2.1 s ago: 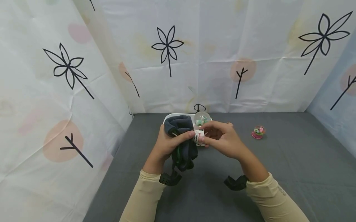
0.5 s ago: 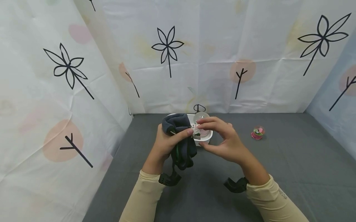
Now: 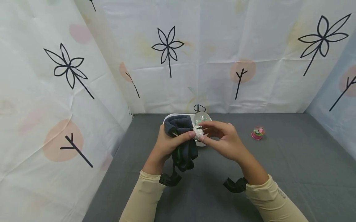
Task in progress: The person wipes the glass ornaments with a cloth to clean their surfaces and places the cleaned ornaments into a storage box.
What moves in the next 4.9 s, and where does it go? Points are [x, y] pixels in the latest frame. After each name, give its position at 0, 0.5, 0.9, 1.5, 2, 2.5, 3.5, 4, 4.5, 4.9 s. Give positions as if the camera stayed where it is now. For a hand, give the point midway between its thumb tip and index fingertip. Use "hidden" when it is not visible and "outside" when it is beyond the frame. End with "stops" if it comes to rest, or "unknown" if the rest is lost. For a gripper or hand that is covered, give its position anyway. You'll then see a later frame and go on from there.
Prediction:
small snow globe with white base and red figure: [196, 132] [196, 132] [197, 133] [201, 131] [212, 129] [207, 131] [201, 134] [199, 133] stops
right hand: [200, 134] [200, 137] [200, 137] [206, 130] [211, 123] [204, 132] [200, 137] [200, 136] [201, 132] [199, 137]

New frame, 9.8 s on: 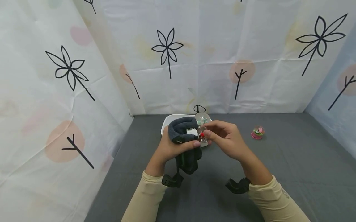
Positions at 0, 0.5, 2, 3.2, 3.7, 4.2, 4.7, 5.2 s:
dark blue-gray cloth: [185, 140] [179, 136] [168, 127] stops
small snow globe with white base and red figure: [200, 134] [203, 128] [192, 129] [188, 133] [189, 134] stops
left hand: [197, 134] [189, 134] [177, 124] stops
right hand: [203, 132] [211, 124] [189, 129] [187, 136] [187, 137] [191, 133] [209, 131] [234, 120]

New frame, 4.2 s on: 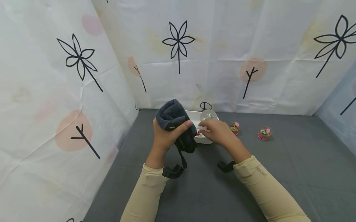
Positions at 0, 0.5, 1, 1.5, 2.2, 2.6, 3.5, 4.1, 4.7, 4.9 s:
small snow globe with bright pink base: [265, 134] [265, 134] [265, 134] [265, 134] [265, 134] [266, 133] [266, 132] [264, 130] [253, 118] [243, 122]
right hand: [199, 130] [217, 129] [244, 120] [265, 118] [269, 126] [267, 129] [266, 134] [261, 132] [250, 121] [241, 124]

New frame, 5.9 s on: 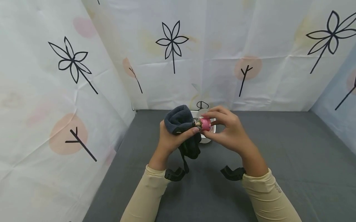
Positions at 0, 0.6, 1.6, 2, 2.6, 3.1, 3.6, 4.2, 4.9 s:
right hand: [202, 126] [202, 128] [203, 126] [203, 129] [202, 128] [202, 131] [202, 129] [202, 132] [202, 133]

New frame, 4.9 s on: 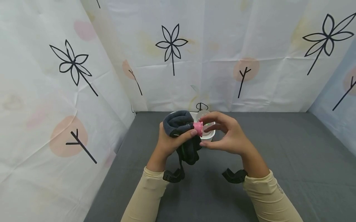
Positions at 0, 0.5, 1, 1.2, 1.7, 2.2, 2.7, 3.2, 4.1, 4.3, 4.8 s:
small snow globe with bright pink base: [195, 128] [195, 127] [196, 127] [196, 128] [198, 128] [211, 124] [214, 123] [212, 119] [211, 121] [210, 121] [209, 124]
right hand: [202, 134] [202, 132] [202, 130] [202, 133] [203, 130] [211, 115] [215, 111] [212, 116] [208, 123] [207, 123] [204, 125]

